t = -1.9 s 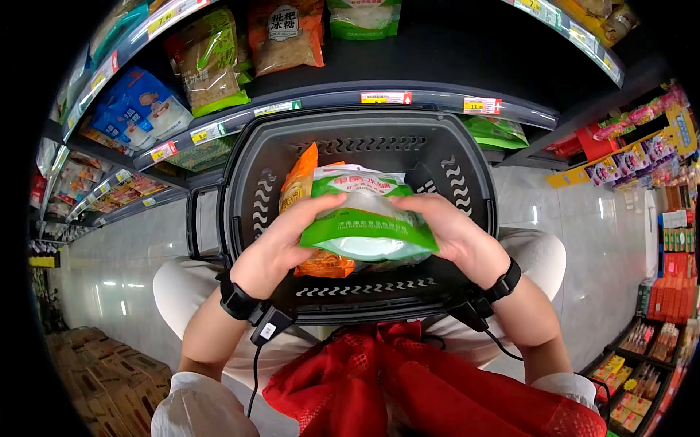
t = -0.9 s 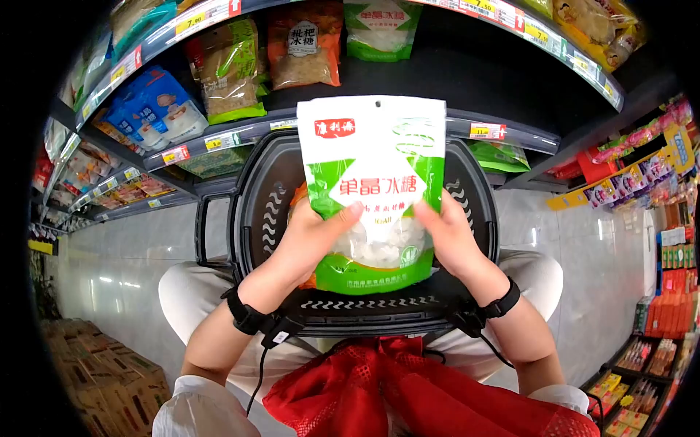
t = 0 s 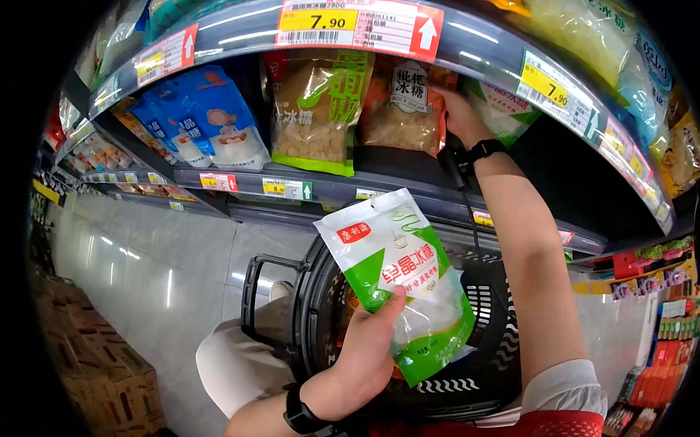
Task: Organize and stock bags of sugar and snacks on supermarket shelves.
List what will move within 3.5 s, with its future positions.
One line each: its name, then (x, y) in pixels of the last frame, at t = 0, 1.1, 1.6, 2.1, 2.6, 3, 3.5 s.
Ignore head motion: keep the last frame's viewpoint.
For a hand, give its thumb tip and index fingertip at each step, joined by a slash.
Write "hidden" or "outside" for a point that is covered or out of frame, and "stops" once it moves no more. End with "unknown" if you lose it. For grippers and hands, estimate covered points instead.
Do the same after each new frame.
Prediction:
green and white sugar bag: (402, 282) (404, 276) (401, 266) (399, 269) (398, 271) (401, 268) (399, 265)
orange rock sugar bag: (406, 103) (428, 130) (414, 128) stops
right hand: (426, 79)/(423, 73) (487, 87)/(457, 80) (463, 69)/(442, 66) (442, 69)/(424, 67) (462, 85)/(448, 82) (452, 81)/(428, 81) (437, 83)/(418, 82)

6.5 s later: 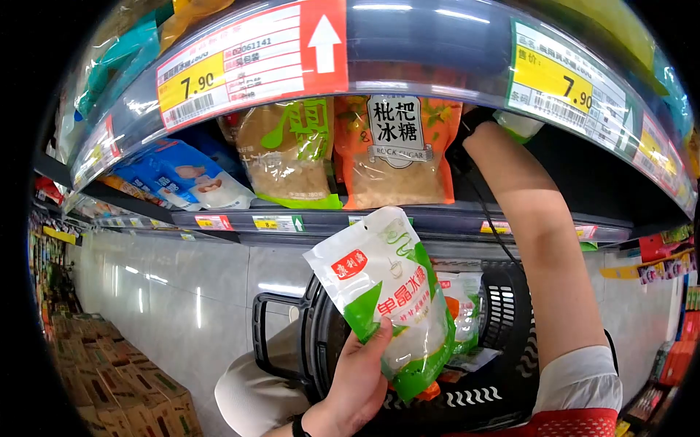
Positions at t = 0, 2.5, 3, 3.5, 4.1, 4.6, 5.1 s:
green and white sugar bag: (389, 299) (390, 297) (390, 297) (393, 315) (415, 335) (443, 334) (441, 309)
green and white sugar bag: (518, 125) (518, 125) (518, 125) (518, 125) (518, 125) (522, 102) (463, 78)
left hand: (386, 317)/(400, 305) (387, 315)/(399, 302) (389, 317)/(400, 304) (387, 327)/(402, 309) (407, 340)/(423, 323) (419, 357)/(424, 329) (417, 338)/(416, 313)

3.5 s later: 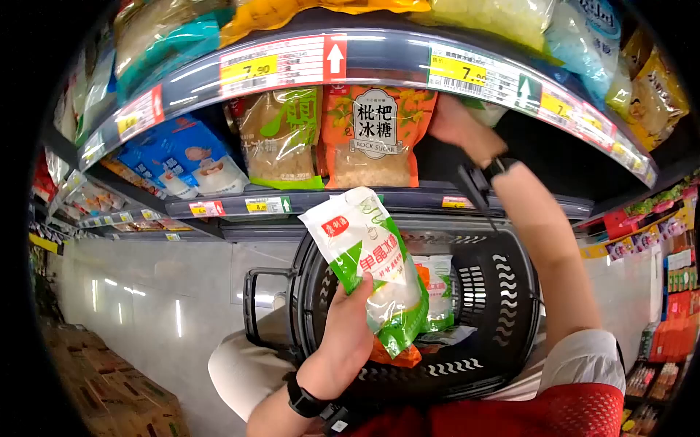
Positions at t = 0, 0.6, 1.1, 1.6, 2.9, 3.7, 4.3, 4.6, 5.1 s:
green and white sugar bag: (372, 265) (436, 368) (448, 289) (424, 262) (433, 249) (420, 244) (440, 251) (461, 288) outside
green and white sugar bag: (487, 110) (487, 110) (482, 102) (431, 83) (431, 98) (425, 96) (438, 99) (442, 103) (451, 102)
orange rock sugar bag: (374, 132) (370, 133) (369, 124) (369, 124) (369, 124) (369, 124) (369, 124) (369, 124) (360, 125)
left hand: (368, 274)/(379, 263) (385, 284)/(398, 273) (397, 296)/(399, 278) (394, 280)/(392, 266) (390, 273)/(392, 259) (392, 273)/(389, 257) (395, 281)/(394, 261) (397, 288)/(406, 271) (394, 304)/(413, 290)

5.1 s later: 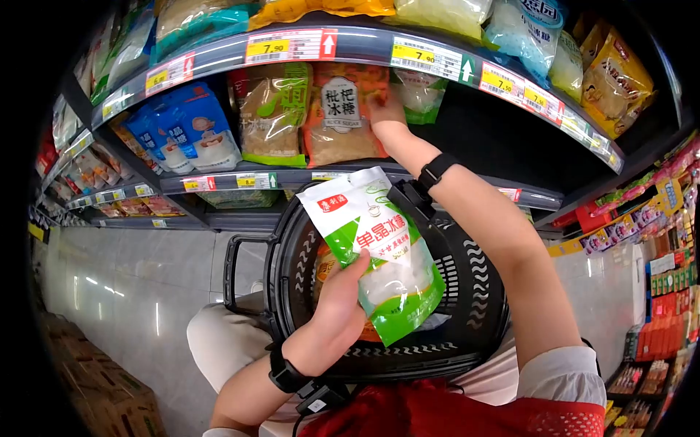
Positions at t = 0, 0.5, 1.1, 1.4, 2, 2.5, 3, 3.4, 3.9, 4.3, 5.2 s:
green and white sugar bag: (377, 247) (369, 255) (425, 257) (457, 272) (486, 147) (424, 101) (423, 98) (425, 99) (450, 110) stops
left hand: (366, 249)/(384, 243) (364, 248)/(378, 239) (394, 244)/(403, 229) (424, 270)/(418, 251) (406, 238)/(405, 209) (397, 241)/(403, 212) (404, 248)/(409, 218) (407, 251)/(412, 222) (320, 190)/(342, 172) (307, 191)/(328, 176) (384, 264)/(383, 240)
right hand: (366, 97)/(376, 87) (386, 118)/(383, 123) (448, 221)/(422, 211) (443, 281)/(445, 254) (486, 139)/(486, 133) (432, 97)/(433, 88) (432, 100)/(434, 89) (431, 117)/(433, 105) (422, 219)/(422, 228) (366, 292)/(373, 298) (401, 271)/(407, 275)

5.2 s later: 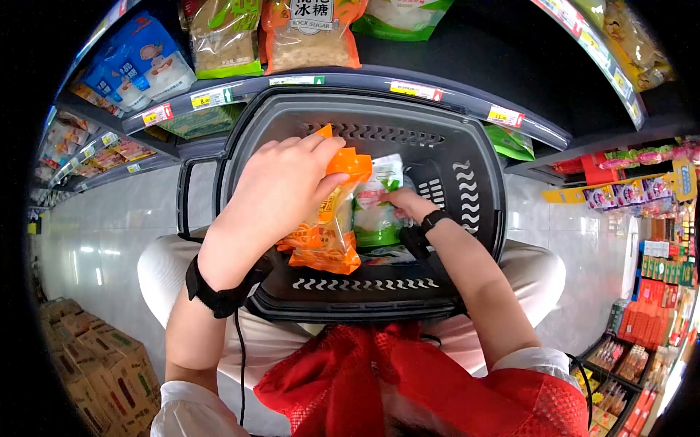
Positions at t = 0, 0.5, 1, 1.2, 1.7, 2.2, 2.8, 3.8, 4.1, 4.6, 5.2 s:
green and white sugar bag: (377, 200) (468, 144) (463, 182) (479, 188) (485, 183) (485, 189) (493, 196) outside (415, 5) (428, 10) (415, 1)
left hand: (334, 172)/(333, 141) (355, 159)/(336, 107) (402, 221)/(398, 180) (416, 237)/(413, 187) (412, 237)/(411, 192) (413, 236)/(409, 197) (414, 237)/(410, 198) (357, 178)/(382, 125) (352, 167)/(368, 118) (356, 173)/(378, 129) unknown
right hand: (379, 193)/(386, 199) (493, 164)/(475, 145) unknown

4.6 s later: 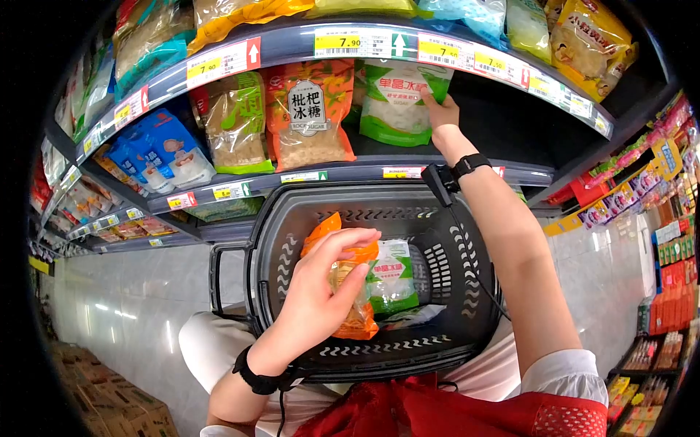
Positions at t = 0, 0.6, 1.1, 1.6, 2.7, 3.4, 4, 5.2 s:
green and white sugar bag: (400, 103) (388, 99) (389, 98) (389, 101) (413, 142) stops
green and white sugar bag: (390, 276) (390, 276) (390, 276) (390, 276) (392, 273) (468, 239) (455, 220) (405, 271)
right hand: (421, 86)/(422, 87) (405, 99)/(405, 85) (406, 99)/(409, 82) (414, 110)/(417, 97) (391, 260)/(400, 258) (502, 230)/(474, 204) (464, 248)/(457, 218) (451, 248)/(438, 231)

